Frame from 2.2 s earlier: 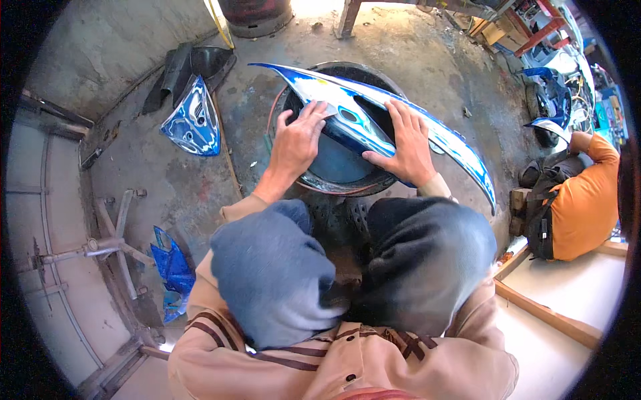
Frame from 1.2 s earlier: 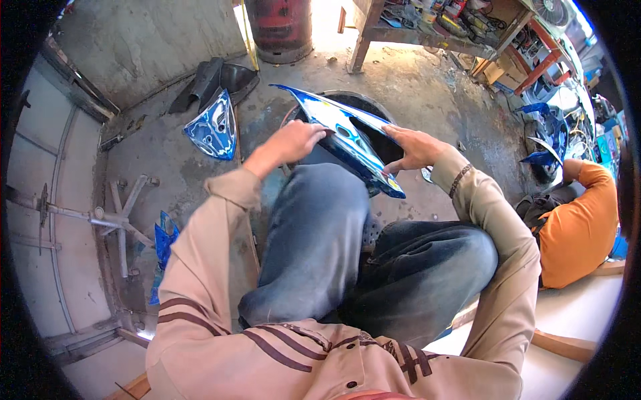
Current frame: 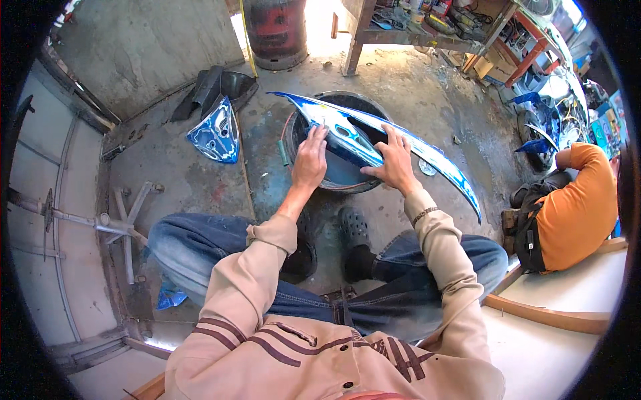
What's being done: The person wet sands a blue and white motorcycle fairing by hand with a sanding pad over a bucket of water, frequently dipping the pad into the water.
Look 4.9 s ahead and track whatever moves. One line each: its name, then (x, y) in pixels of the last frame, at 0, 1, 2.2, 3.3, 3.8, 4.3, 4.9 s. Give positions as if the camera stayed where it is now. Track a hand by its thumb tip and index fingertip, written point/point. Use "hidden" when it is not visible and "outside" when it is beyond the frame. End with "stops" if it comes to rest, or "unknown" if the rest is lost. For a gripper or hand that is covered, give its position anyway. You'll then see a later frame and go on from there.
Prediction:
round sanding pad: (320, 131) (340, 167) (324, 148) (345, 158) (333, 148) (361, 184) (318, 141)
left hand: (324, 143)/(325, 128) (337, 179)/(349, 161) (325, 163)/(336, 150) (339, 171)/(352, 161) (328, 162)/(341, 152) (354, 195)/(367, 186) (317, 155)/(326, 141)
right hand: (364, 171)/(376, 148) (361, 193)/(372, 171) (358, 191)/(369, 167) (360, 192)/(370, 169) (379, 178)/(382, 166) (366, 206)/(372, 175) (361, 187)/(363, 158)

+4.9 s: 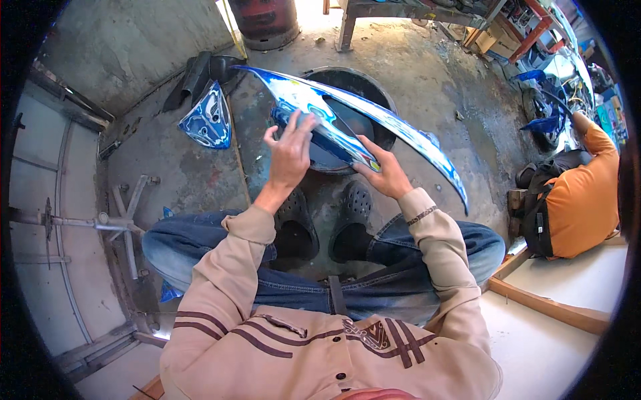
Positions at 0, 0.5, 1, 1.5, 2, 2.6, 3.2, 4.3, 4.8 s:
round sanding pad: (307, 120) (320, 129) (309, 122) (319, 130) (344, 150) (339, 143) (313, 123) (327, 132) (312, 114)
left hand: (307, 135)/(315, 119) (314, 143)/(329, 129) (312, 142)/(324, 126) (315, 143)/(329, 131) (337, 162)/(350, 152) (331, 154)/(346, 145) (315, 137)/(323, 124) (316, 142)/(334, 136) (307, 129)/(321, 121)
right hand: (356, 167)/(357, 136) (353, 175)/(359, 151) (352, 175)/(358, 155) stops

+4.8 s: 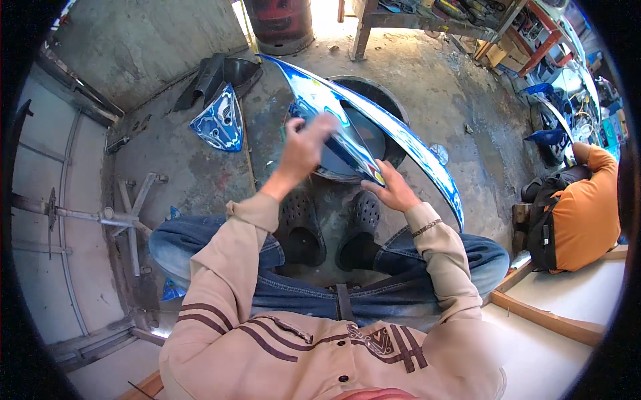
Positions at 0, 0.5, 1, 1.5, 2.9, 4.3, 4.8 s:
round sanding pad: (327, 122) (309, 109) (299, 107) (333, 134) (293, 90) (313, 99) (345, 120)
left hand: (321, 136)/(336, 129) (316, 128)/(328, 118) (297, 119)/(304, 106) (327, 148)/(340, 133) (289, 94)/(297, 87) (310, 104)/(315, 94) (340, 133)/(351, 117)
right hand: (363, 186)/(369, 167) (362, 184)/(369, 167) (359, 183)/(366, 165) (360, 185)/(368, 169) (401, 141)/(399, 116) (404, 143)/(395, 112) (402, 139)/(395, 109)

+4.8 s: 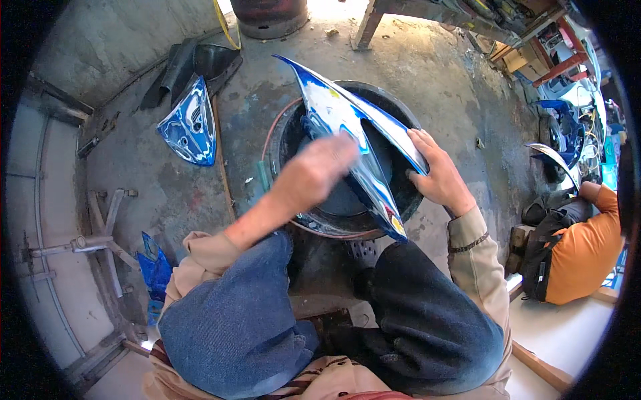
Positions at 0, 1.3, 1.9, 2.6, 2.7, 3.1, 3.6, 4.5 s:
round sanding pad: (347, 150) (332, 141) (360, 175) (360, 191) (320, 132) (325, 127) (316, 116) (358, 190)
left hand: (339, 167)/(355, 147) (336, 173)/(355, 152) (339, 188)/(366, 175) (341, 195)/(363, 186) (323, 155)/(339, 142) (324, 150)/(340, 140) (318, 136)/(333, 124) (345, 197)/(363, 190)
right hand: (415, 173)/(410, 131) (405, 173)/(412, 131) (393, 196)/(398, 140) (412, 178)/(397, 139) stops

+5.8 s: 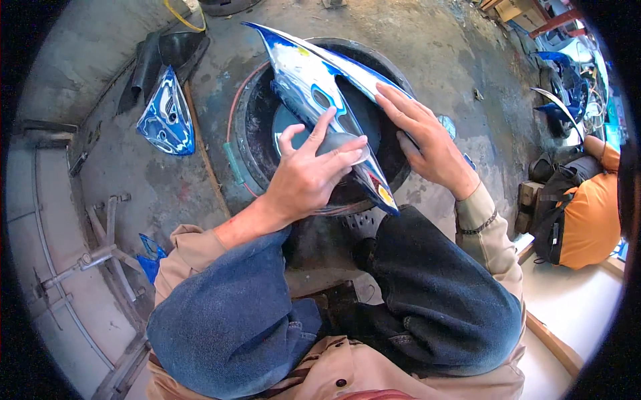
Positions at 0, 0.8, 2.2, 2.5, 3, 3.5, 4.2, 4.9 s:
round sanding pad: (346, 147) (316, 158) (309, 125) (343, 172) (347, 167) (352, 191) (337, 168) (318, 140)
left hand: (348, 180)/(370, 170) (303, 130)/(318, 132) (304, 143)/(325, 121) (323, 165)/(354, 152) (345, 177)/(365, 160) (342, 190)/(365, 176) (317, 160)/(347, 146) (291, 135)/(327, 117)

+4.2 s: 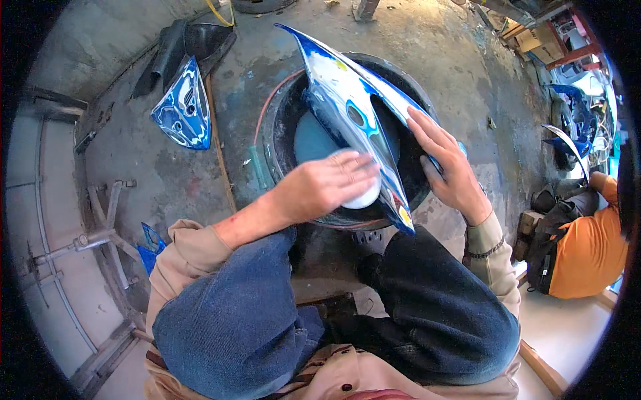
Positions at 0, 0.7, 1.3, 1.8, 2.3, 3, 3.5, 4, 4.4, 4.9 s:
round sanding pad: (359, 184) (342, 154) (331, 126) (316, 102) (351, 166) (335, 140) (376, 218) (377, 214) (383, 222) (385, 231)
left hand: (339, 174)/(371, 165) (315, 146)/(354, 133) (309, 126)/(339, 107) (302, 115)/(324, 96) (339, 169)/(363, 155) (332, 155)/(352, 136) (365, 215)/(387, 201) (372, 222)/(394, 206) (373, 223)/(396, 209) (376, 229)/(399, 216)

